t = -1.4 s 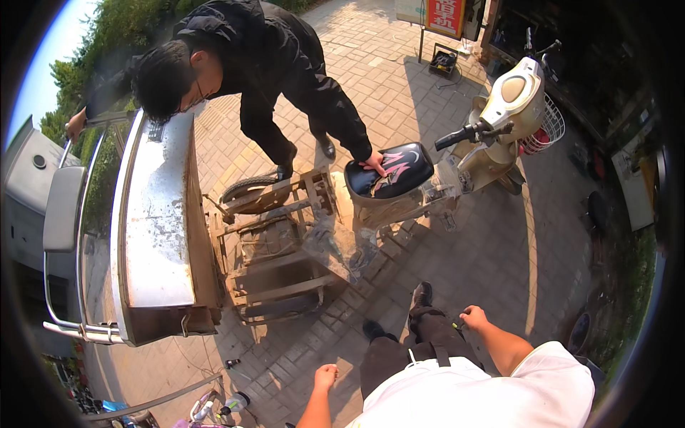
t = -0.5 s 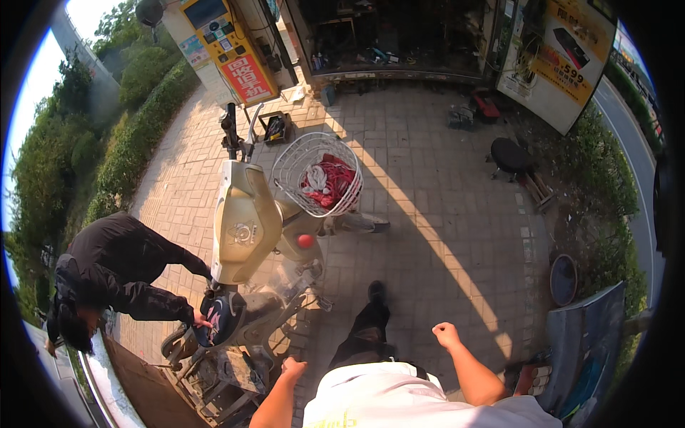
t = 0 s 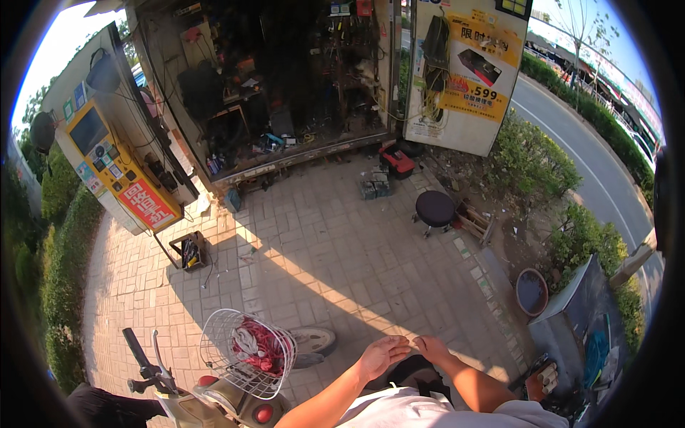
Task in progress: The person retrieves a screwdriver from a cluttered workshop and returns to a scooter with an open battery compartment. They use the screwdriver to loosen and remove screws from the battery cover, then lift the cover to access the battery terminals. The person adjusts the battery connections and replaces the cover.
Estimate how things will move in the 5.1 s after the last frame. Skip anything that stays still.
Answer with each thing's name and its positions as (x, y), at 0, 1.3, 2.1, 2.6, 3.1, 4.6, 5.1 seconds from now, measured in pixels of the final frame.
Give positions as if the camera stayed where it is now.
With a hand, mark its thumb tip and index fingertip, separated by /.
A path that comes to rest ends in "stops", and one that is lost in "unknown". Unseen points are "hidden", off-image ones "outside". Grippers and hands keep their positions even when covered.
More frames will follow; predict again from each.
Y-shaped metal socket wrench: hidden hidden hidden hidden hidden (273, 174) (341, 281)
left hand: (396, 339)/(403, 338) (294, 182)/(295, 186) (293, 171)/(294, 174) (295, 172)/(297, 175) (317, 165)/(320, 170) (377, 202)/(377, 204) (407, 236)/(404, 237)
right hand: (416, 342)/(415, 340) (403, 201)/(406, 207) (323, 120)/(325, 122) (339, 115)/(339, 118) (350, 112)/(347, 113) (272, 174)/(277, 183) (350, 276)/(342, 278)

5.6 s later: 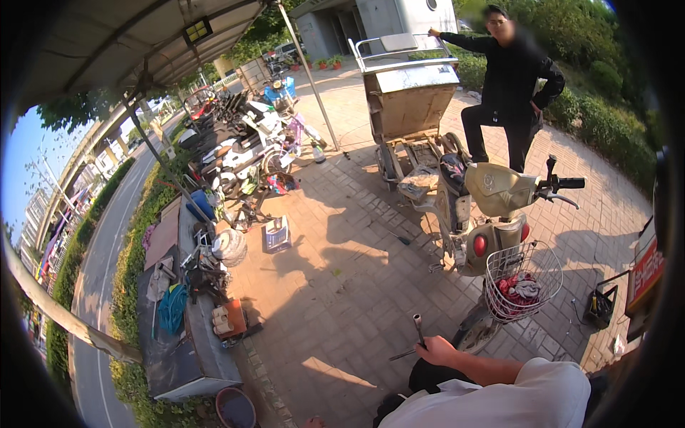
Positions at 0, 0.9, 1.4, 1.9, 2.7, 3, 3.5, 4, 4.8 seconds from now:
Y-shaped metal socket wrench: (422, 345) (396, 222) (402, 252) (410, 179) (424, 163) (430, 160) stops
left hand: (315, 407)/(319, 408) (307, 276)/(307, 279) (313, 188)/(313, 191) (348, 159)/(346, 161) (403, 160)/(403, 161) (421, 166)/(427, 166) (426, 165)/(431, 165) stops
right hand: (415, 349)/(422, 351) (393, 222)/(397, 229) (397, 250)/(399, 258) (408, 177)/(408, 182) (423, 161)/(422, 164) (427, 160)/(429, 163) (429, 157)/(431, 160) (428, 155)/(430, 157) (426, 161)/(428, 162)

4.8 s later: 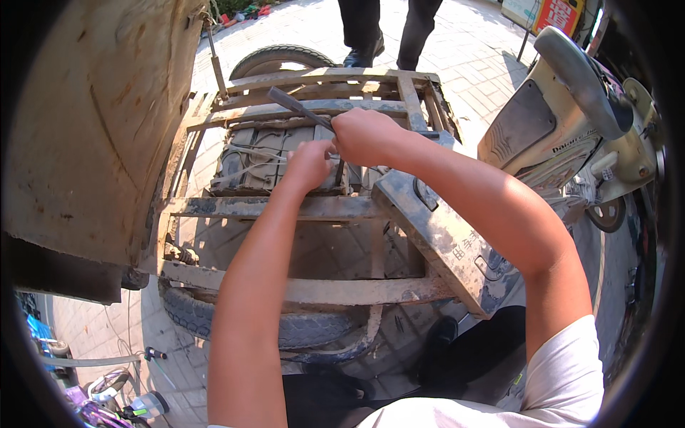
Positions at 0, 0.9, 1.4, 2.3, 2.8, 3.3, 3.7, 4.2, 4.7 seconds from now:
Y-shaped metal socket wrench: (334, 127) (332, 134) (330, 145) (330, 142) (309, 118) (277, 138) (269, 133) (281, 127) (274, 140)
left hand: (324, 161)/(332, 152) (345, 165)/(343, 160) (329, 166)/(323, 159) (266, 168)/(279, 146) (209, 269)/(208, 246) (228, 213)/(216, 175) (210, 134)/(208, 128) (228, 101)/(223, 91) (219, 169)/(210, 172)
right hand: (346, 151)/(349, 147) (336, 154)/(345, 147) (331, 151)/(340, 143) (317, 120)/(305, 135) (290, 89)/(305, 113) (270, 105)/(269, 132) (273, 102)/(263, 128) (293, 99)/(275, 123) (291, 83)/(283, 105)

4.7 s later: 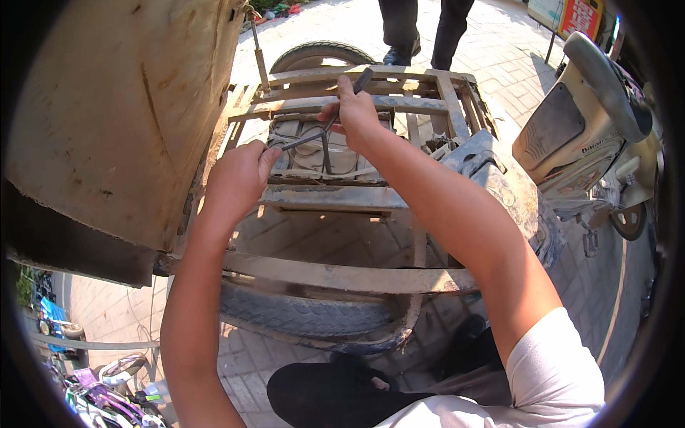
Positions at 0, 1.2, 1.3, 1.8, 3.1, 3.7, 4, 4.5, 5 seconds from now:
Y-shaped metal socket wrench: (324, 131) (310, 130) (311, 130) (296, 130) (320, 122) (344, 86) (340, 83) (321, 90) (325, 91)
left hand: (270, 155)/(258, 158) (301, 200)/(302, 184) (302, 206)/(301, 185) (295, 212)/(303, 185) (293, 212)/(300, 184) (290, 213)/(300, 185) (292, 214)/(301, 186) (309, 110)/(296, 96) (311, 169)/(302, 162)
right hand: (341, 76)/(332, 97) (305, 148)/(314, 139) (305, 146)/(314, 139) (285, 141)/(293, 136) (317, 83)/(310, 109) (346, 55)/(339, 76) (339, 53)/(335, 73) (313, 76)/(311, 84) (317, 99)/(311, 95)

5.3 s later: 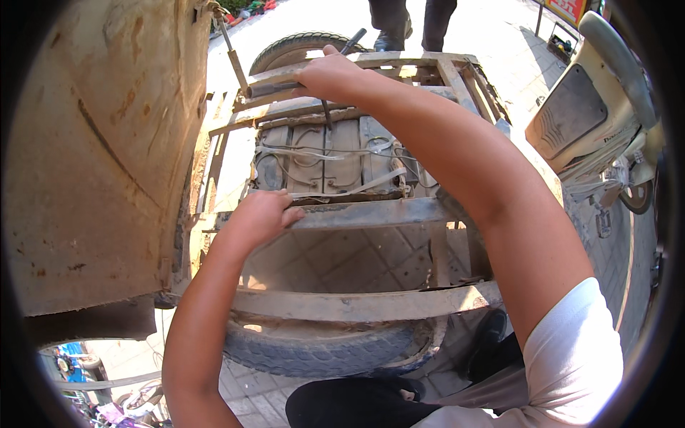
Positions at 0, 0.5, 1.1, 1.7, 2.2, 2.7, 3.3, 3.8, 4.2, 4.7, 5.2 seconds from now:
Y-shaped metal socket wrench: (319, 80) (315, 72) (300, 79) (301, 80) (308, 72) (276, 100) (217, 106) (224, 98) (229, 98) (221, 104) (205, 152)
left hand: (301, 213)/(286, 208) (302, 211)/(283, 209) (303, 211)/(286, 210) (304, 211)/(284, 211) (302, 212)/(286, 208) (280, 115)/(273, 108) (226, 102)/(220, 107) (232, 98)/(229, 96) (241, 93)/(224, 101) (230, 87)/(229, 105) (220, 149)/(211, 152)
right hand: (298, 94)/(307, 87) (293, 75)/(296, 69) (283, 85)/(290, 88) (271, 71)/(269, 66) (309, 31)/(288, 59) (259, 59)/(260, 81) (613, 139)/(585, 116) (617, 150)/(587, 127) (598, 158)/(571, 140) (585, 172)/(565, 157) (584, 186)/(565, 169)

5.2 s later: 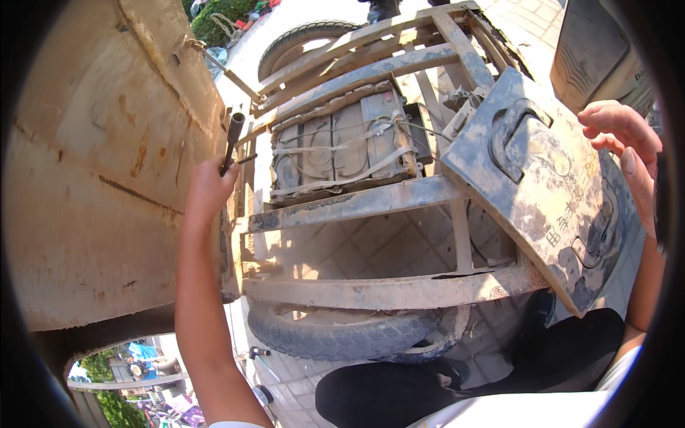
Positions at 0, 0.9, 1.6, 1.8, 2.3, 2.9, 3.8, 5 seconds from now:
Y-shaped metal socket wrench: (224, 169) (233, 196) (225, 179) (219, 176) (224, 176) (229, 166) (541, 168) (580, 323)
left hand: (235, 164)/(230, 167) (243, 194)/(238, 197) (233, 171)/(224, 178) (228, 166)/(223, 182) (219, 164)/(238, 171) (222, 159)/(238, 160) (553, 189)/(549, 173) outside
right hand: (614, 149)/(590, 122) (606, 171)/(588, 134) (609, 171)/(588, 140) (606, 172)/(586, 141) (618, 190)/(594, 146) (605, 150)/(589, 111) (613, 225)/(616, 235) (617, 240)/(617, 244)

